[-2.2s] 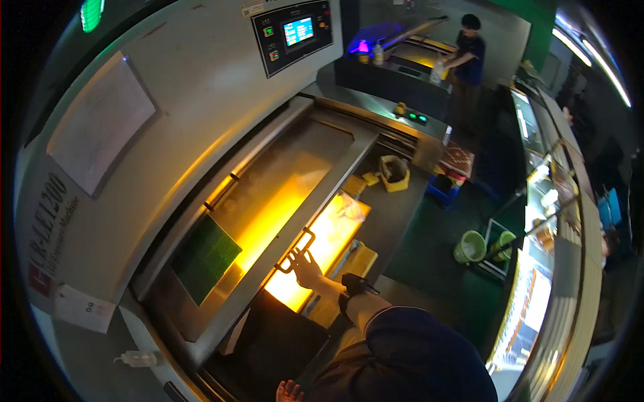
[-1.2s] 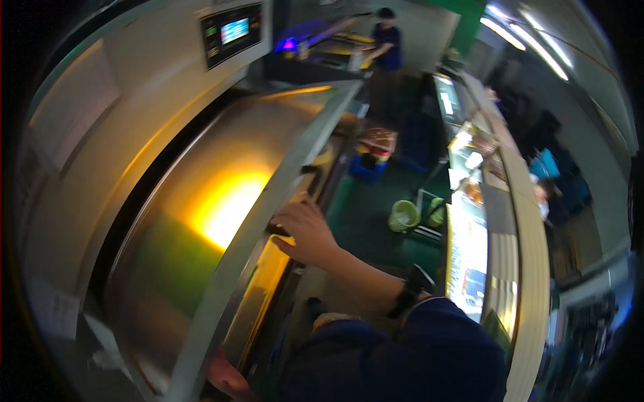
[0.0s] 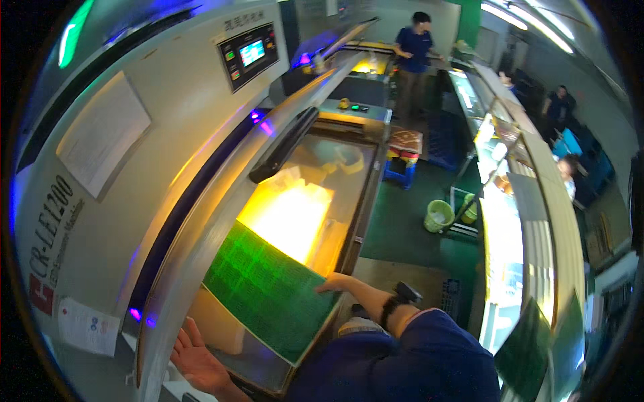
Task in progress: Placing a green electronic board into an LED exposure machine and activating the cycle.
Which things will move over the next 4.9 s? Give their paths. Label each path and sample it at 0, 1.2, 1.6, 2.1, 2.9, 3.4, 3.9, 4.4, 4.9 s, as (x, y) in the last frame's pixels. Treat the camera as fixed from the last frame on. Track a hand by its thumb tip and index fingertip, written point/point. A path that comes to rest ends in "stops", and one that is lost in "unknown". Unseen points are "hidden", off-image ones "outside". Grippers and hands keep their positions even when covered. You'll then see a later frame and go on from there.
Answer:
exposure drawer with clear lid and black handle: (216, 196) (493, 224) (493, 224) (493, 224) (493, 224) (493, 224) (238, 250) (265, 249) (268, 243)
green circuit board: (270, 291) (522, 367) (522, 367) hidden hidden hidden hidden hidden hidden
green circuit board: hidden (551, 347) (557, 348) (521, 305) (280, 307) (253, 295) (236, 282) stops
left hand: (183, 377)/(161, 330) (428, 338)/(429, 326) (455, 319)/(455, 308) (495, 287)/(495, 290) (270, 344)/(263, 343) (309, 325)/(292, 317) (311, 318)/(293, 312) (299, 299)/(283, 292) (292, 318)/(275, 312)
right hand: (316, 292)/(322, 287) (473, 376)/(466, 376) (532, 330)/(530, 324) (508, 376)/(506, 370) (343, 298)/(341, 299) (304, 221)/(303, 183) (340, 214)/(335, 206) (382, 281)/(380, 272) (384, 272)/(388, 274)

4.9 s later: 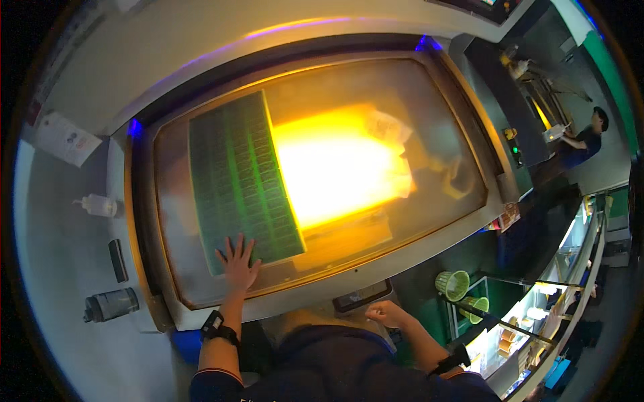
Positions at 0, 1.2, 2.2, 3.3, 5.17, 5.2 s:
yellow squeegee: hidden (392, 294) (285, 282) (232, 132) (256, 158) (268, 169)
left hand: (261, 260)/(253, 239) (311, 246)/(305, 224) (258, 306)/(255, 280) (196, 146)/(203, 128) (220, 177)/(223, 155) (230, 196)/(231, 175)
right hand: (368, 311)/(369, 312) (393, 313)/(393, 306) (331, 279)/(313, 268) (268, 124)/(251, 115) (301, 144)/(282, 135) (308, 165)/(293, 155)

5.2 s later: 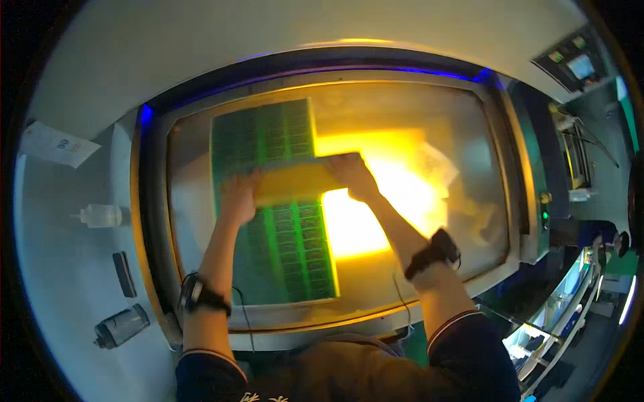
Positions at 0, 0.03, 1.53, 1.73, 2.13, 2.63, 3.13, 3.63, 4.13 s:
yellow squeegee: (297, 181) (310, 197) (420, 294) (420, 291) (419, 293) (422, 295) (346, 304) (300, 126) (358, 302)
left hand: (252, 197)/(258, 171) (261, 220)/(266, 197) (378, 318)/(385, 295) (384, 315)/(388, 291) (380, 318)/(386, 292) (383, 317)/(386, 293) (295, 325)/(304, 298) (274, 170)/(271, 147) (298, 300)/(316, 278)
right hand: (351, 172)/(331, 158) (355, 199)/(339, 184) (530, 227)/(547, 221) (530, 219)/(545, 216) (530, 217)/(546, 219) (533, 217)/(546, 218) (450, 308)/(465, 297) (391, 366)/(412, 361) (394, 325)/(407, 303)

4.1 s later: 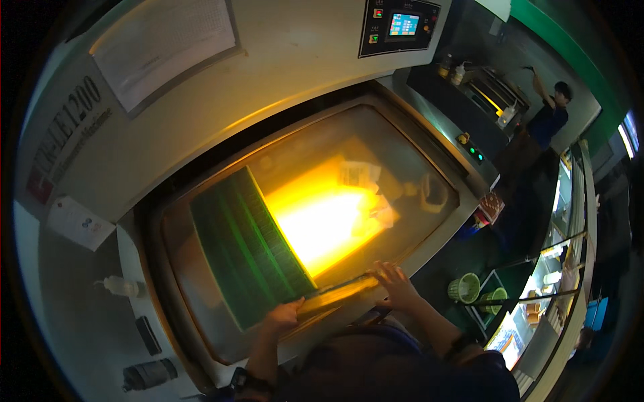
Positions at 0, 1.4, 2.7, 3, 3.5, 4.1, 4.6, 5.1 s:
exposure drawer with clear lid and black handle: (307, 221) (282, 162) (252, 282) (266, 273) (235, 216) (205, 190) stops
green circuit board: hidden hidden (234, 248) (237, 245) (242, 253) (239, 278) (251, 291) (296, 324)
yellow squeegee: (337, 294) (373, 266) stops
left hand: (293, 318)/(301, 296) (364, 370)/(347, 365) (243, 305)/(226, 298) (245, 281)/(220, 286) (224, 299)/(212, 302) (266, 341)/(249, 320) (265, 356)/(250, 333) (261, 355)/(247, 333)
right hand: (378, 299)/(373, 273) (343, 267)/(334, 248) (377, 325)/(388, 302) (372, 322)/(388, 301) (395, 253)/(351, 206) (290, 287)/(308, 267) (309, 297)/(329, 287) (347, 339)/(348, 341)

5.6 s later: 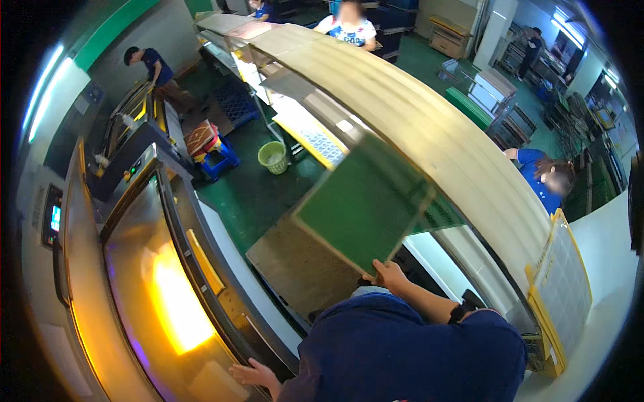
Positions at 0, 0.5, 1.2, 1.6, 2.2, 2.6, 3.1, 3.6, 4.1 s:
green circuit board: (364, 204) (387, 189) (393, 198) stops
green circuit board: hidden hidden hidden hidden hidden hidden hidden (510, 141) (464, 152)
left hand: (251, 358)/(234, 364) (343, 296)/(334, 279) (331, 287)/(319, 287) (285, 310)/(282, 299) (250, 276)/(253, 273) (237, 278)/(214, 268) (252, 307)/(227, 300) (285, 323)/(277, 309) (299, 306)/(292, 298)
right hand: (372, 260)/(368, 264) (410, 244)/(402, 252) (309, 314)/(308, 307) (294, 303)/(293, 297) (276, 294)/(276, 289) (273, 294)/(273, 290) (272, 304)/(270, 301) (289, 305)/(289, 301) (409, 164)/(400, 160)

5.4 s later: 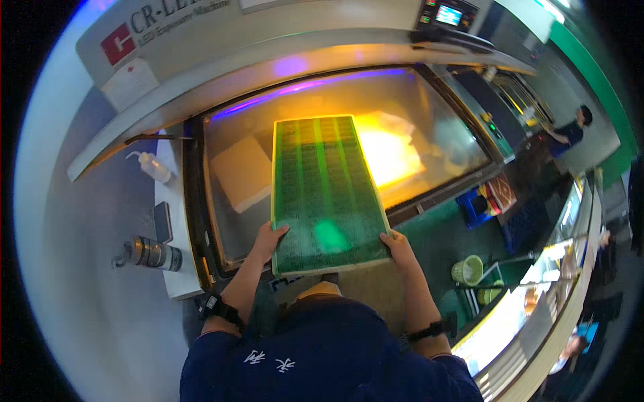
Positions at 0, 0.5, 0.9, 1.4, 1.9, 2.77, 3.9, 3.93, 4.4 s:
exposure drawer with clear lid and black handle: (292, 65) (292, 65) (327, 109) (328, 151) (339, 155) (313, 168) stops
green circuit board: (324, 194) (288, 156) (282, 159) stops
yellow squeegee: hidden hidden hidden hidden hidden (413, 236) (284, 151) (278, 145) hidden
left hand: (289, 225)/(286, 224) (312, 219)/(300, 201) (305, 215)/(293, 198) (357, 222)/(357, 207) (336, 199)/(323, 180) (323, 203)/(310, 183) (250, 174)/(261, 160) (246, 165)/(258, 152) (230, 120)/(237, 112)
right hand: (383, 234)/(379, 234) (445, 79)/(477, 56) (440, 137)/(449, 123) (400, 249)/(411, 239) (397, 255)/(395, 247) (421, 244)/(415, 235) (327, 150)/(309, 141) (323, 142)/(304, 134) (299, 103)/(284, 98)

